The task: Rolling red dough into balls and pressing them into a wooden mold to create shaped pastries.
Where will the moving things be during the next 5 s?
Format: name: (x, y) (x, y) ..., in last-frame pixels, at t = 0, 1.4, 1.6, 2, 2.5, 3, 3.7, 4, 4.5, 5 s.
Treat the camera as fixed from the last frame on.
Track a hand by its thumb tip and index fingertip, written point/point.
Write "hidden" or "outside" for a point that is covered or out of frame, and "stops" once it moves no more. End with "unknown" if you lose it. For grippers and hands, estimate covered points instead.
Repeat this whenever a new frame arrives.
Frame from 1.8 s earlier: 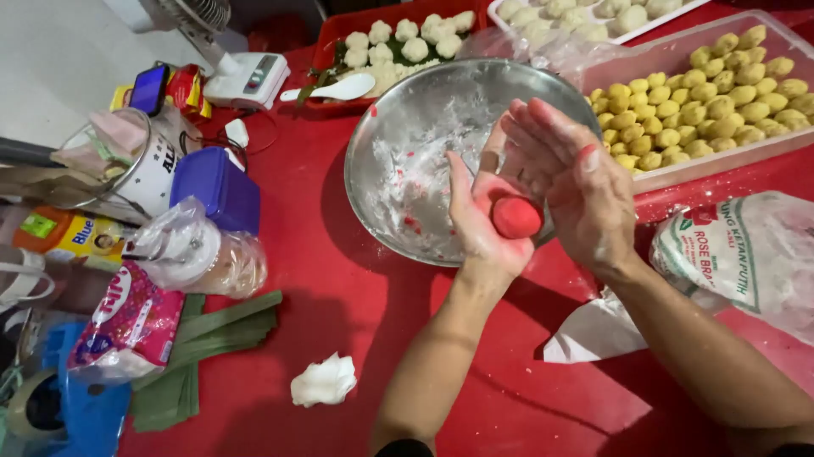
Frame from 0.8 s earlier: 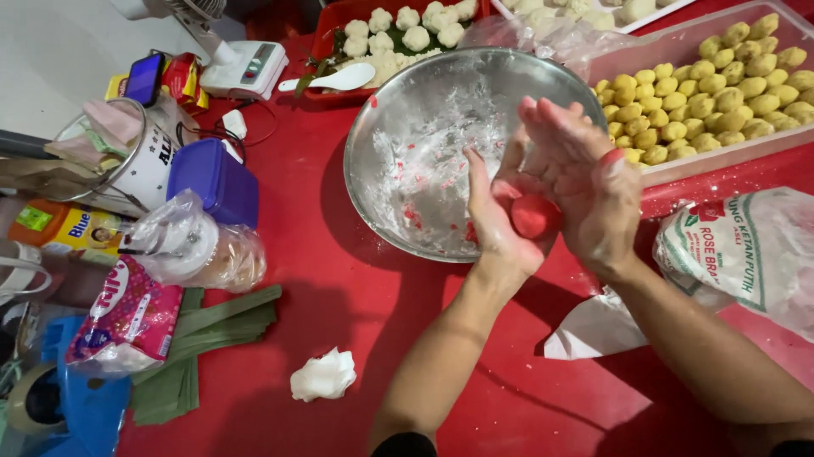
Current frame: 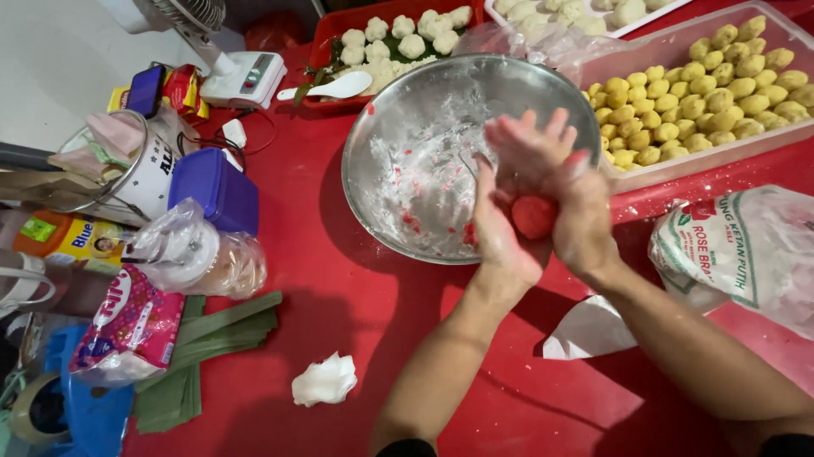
red dough ball: (533, 216) (493, 214) (590, 206) outside hidden hidden hidden hidden hidden hidden
red dough piece: hidden hidden hidden (486, 221) (486, 221) (486, 221) (469, 238) (475, 244) (461, 205) (464, 213)
steel mixing bowl: (469, 159) (469, 159) (469, 159) (469, 159) (469, 159) (469, 150) (460, 172) (463, 171) (474, 186) (474, 186)
left hand: (479, 153)/(532, 114) (428, 154)/(463, 127) (472, 147)/(507, 115) (536, 166)/(550, 148) (558, 177)/(565, 168) (513, 259)/(516, 240) (511, 287)/(524, 284) (508, 297)/(524, 284) (493, 241)/(462, 184) (474, 221)/(472, 194)
right hand: (573, 155)/(502, 129) (479, 237)/(478, 181) (592, 217)/(574, 165) outside unknown

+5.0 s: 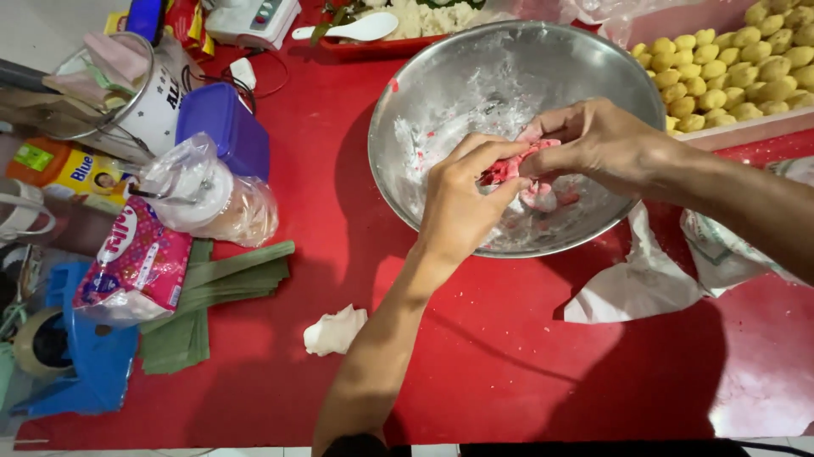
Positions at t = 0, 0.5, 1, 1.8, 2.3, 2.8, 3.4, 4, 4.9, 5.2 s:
red dough piece: (514, 165) (562, 139) (533, 155) (542, 145) (551, 182) (544, 158) (551, 156) (553, 160) (549, 157) (544, 166)
left hand: (523, 174)/(527, 143) (516, 209)/(512, 171) (509, 86)/(565, 60) (525, 87)/(578, 61) (529, 94)/(604, 62) (519, 81)/(596, 54) (512, 81)/(593, 49) (531, 90)/(552, 47) (500, 94)/(553, 48) (537, 96)/(515, 50)
right hand: (521, 169)/(518, 163) (558, 155)/(548, 151) (561, 167)/(542, 126) (572, 211)/(554, 165) (554, 237)/(536, 163) (577, 233)/(556, 170) (613, 152)/(614, 107) (565, 188)/(578, 118) (550, 199)/(564, 116) (546, 181)/(543, 151)

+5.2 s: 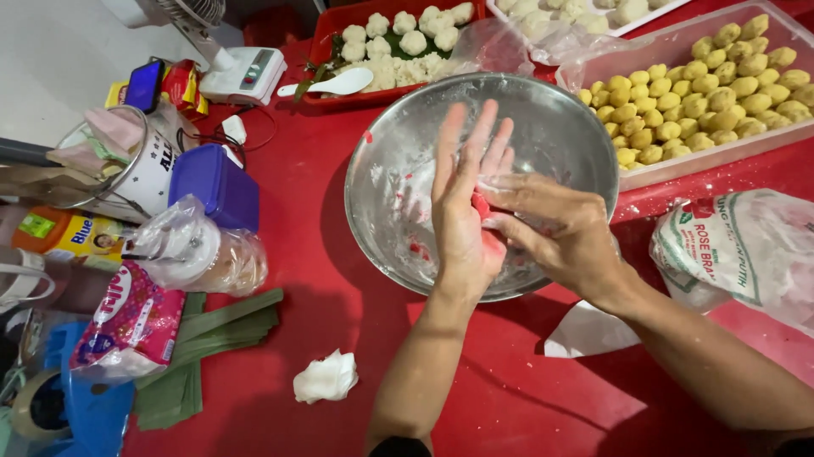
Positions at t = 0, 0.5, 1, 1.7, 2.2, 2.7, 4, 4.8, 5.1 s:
red dough piece: (482, 207) (471, 208) (474, 204) (467, 225) (468, 227) (471, 225) (478, 212) (481, 224) (482, 228)
left hand: (467, 146)/(451, 104) (446, 152)/(442, 114) (420, 153)/(459, 101) (421, 144)/(472, 98) (411, 154)/(454, 101) (408, 157)/(451, 107) (426, 148)/(483, 108) (443, 157)/(498, 106) (428, 155)/(481, 105)
right hand: (485, 221)/(479, 194) (486, 222)/(464, 201) (475, 241)/(454, 191) (480, 253)/(450, 213) (477, 252)/(450, 219) (470, 244)/(442, 216) (465, 242)/(449, 174) (470, 268)/(452, 186) (486, 251)/(466, 208)

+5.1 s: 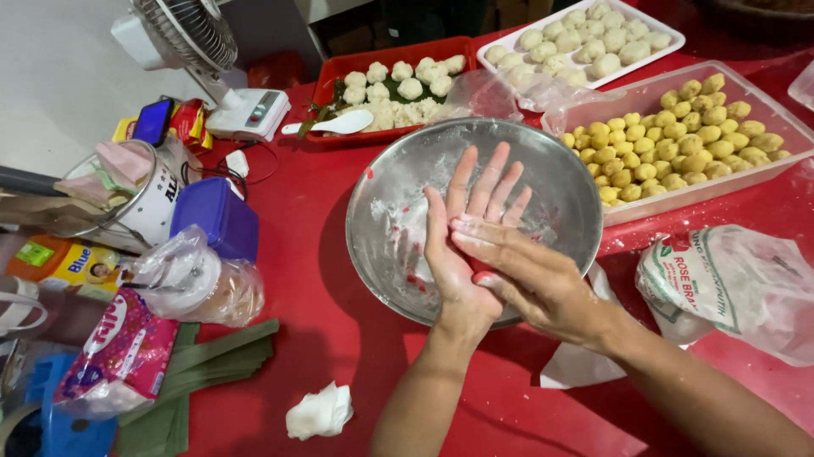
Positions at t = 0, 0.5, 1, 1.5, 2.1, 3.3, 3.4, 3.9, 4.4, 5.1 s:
red dough piece: (478, 259) (473, 260) hidden hidden (486, 244) (477, 233) (473, 238) (463, 233) (460, 234) (457, 237)
left hand: (428, 192)/(476, 148) (425, 186)/(478, 146) (463, 201)/(524, 165) (469, 190)/(522, 161) (459, 192)/(470, 146) (419, 182)/(477, 141) (425, 183)/(485, 143) (420, 184)/(478, 141) (415, 179)/(467, 136) (409, 180)/(469, 140)
right hand: (483, 280)/(464, 240) (483, 283)/(459, 241) (466, 294)/(440, 228) (472, 267)/(430, 204) (492, 261)/(491, 232) (516, 275)/(502, 225) (503, 293)/(490, 243) (489, 310)/(469, 249) (499, 298)/(474, 252) (498, 294)/(466, 239)

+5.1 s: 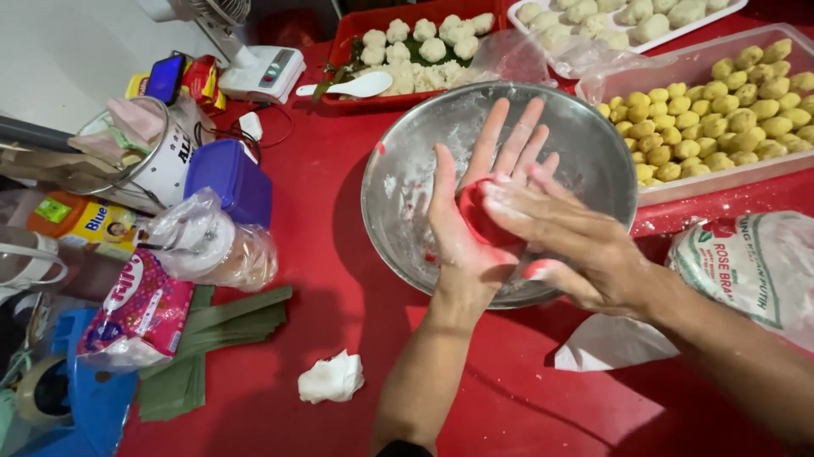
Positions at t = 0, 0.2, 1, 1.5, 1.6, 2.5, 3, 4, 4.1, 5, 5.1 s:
red dough piece: (487, 211) (489, 207) (490, 208) (502, 206) (502, 206) (515, 210) (505, 204) (508, 194) (511, 195) (515, 216) (519, 226)
yellow filling ball: hidden hidden hidden hidden hidden hidden hidden hidden hidden (676, 227) (583, 256)
left hand: (438, 146)/(507, 102) (432, 143)/(510, 98) (465, 145)/(509, 97) (469, 143)/(525, 102) (472, 142)/(524, 105) (480, 143)/(536, 99) (477, 140)/(518, 105) (484, 130)/(519, 105) (484, 132)/(523, 105) (459, 144)/(529, 88) (460, 153)/(533, 91)
right hand: (529, 275)/(498, 214) (533, 279)/(507, 227) (515, 282)/(502, 215) (508, 282)/(497, 220) (512, 285)/(501, 222) (558, 240)/(531, 202) (594, 174)/(544, 101) (725, 83)/(710, 70) (725, 86)/(707, 73) (636, 280)/(619, 252) (598, 286)/(597, 250)

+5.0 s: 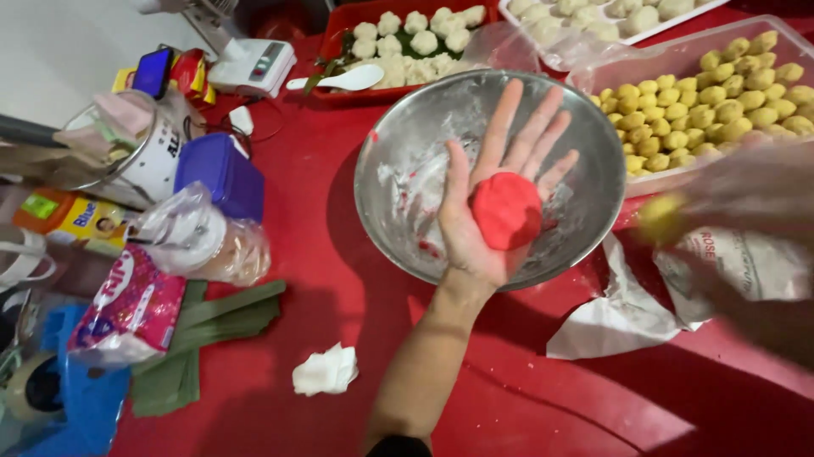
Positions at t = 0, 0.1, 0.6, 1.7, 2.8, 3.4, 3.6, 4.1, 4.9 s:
red dough piece: (506, 211) (509, 220) (505, 229) (524, 246) (511, 250) (510, 241) (512, 240) (504, 236) (491, 237)
yellow filling ball: (661, 218) (572, 248) (520, 239) hidden hidden hidden hidden hidden (498, 246)
left hand: (450, 140)/(517, 84) (451, 149)/(521, 87) (476, 169)/(503, 81) (574, 266)/(509, 96) (566, 259)/(474, 93) (553, 226)/(452, 109) (535, 227)/(463, 110) (551, 219)/(459, 108) (519, 208)/(474, 111)
right hand: (624, 270)/(607, 244) (587, 277)/(585, 242) (538, 264)/(530, 237) (551, 283)/(553, 244) (537, 277)/(541, 215) (536, 272)/(545, 215) (532, 273)/(535, 221) (526, 264)/(540, 210) (529, 262)/(536, 222)

